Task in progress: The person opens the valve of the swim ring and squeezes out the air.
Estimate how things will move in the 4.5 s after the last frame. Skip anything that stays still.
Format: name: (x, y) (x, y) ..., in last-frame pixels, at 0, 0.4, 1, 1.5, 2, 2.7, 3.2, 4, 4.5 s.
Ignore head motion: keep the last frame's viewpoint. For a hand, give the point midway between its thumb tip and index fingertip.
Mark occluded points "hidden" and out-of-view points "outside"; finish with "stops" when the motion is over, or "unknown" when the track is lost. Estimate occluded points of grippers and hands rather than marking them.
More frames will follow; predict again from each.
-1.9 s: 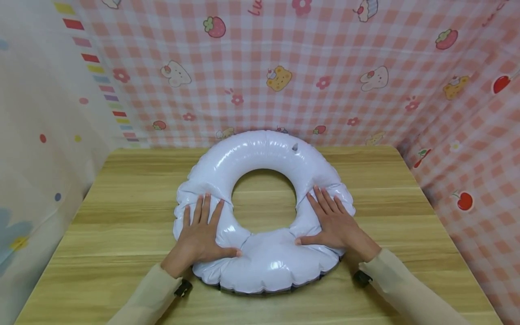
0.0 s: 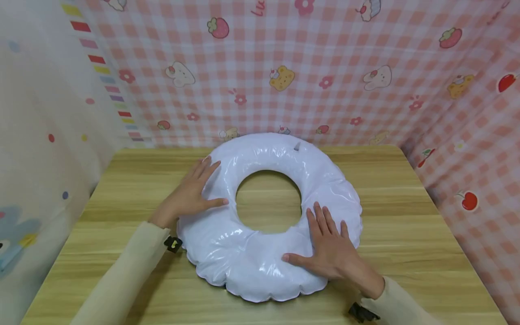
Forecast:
left hand: (223, 182) (227, 193) (229, 207) unknown
right hand: (296, 225) (306, 226) (320, 208) (316, 209) (313, 211) stops

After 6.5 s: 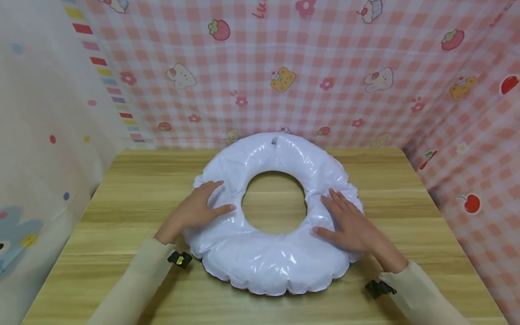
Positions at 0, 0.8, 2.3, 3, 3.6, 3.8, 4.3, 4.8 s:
right hand: (315, 210) (300, 233) (299, 231) unknown

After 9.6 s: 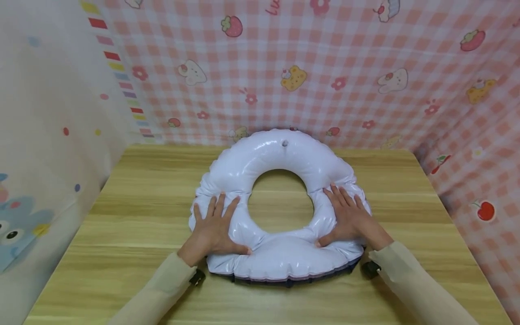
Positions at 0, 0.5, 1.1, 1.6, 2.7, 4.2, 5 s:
white inflatable swim ring: (281, 209) (281, 211) (286, 217) (289, 220) (288, 215) stops
right hand: (317, 212) (321, 212) (338, 191) (336, 195) (325, 218) stops

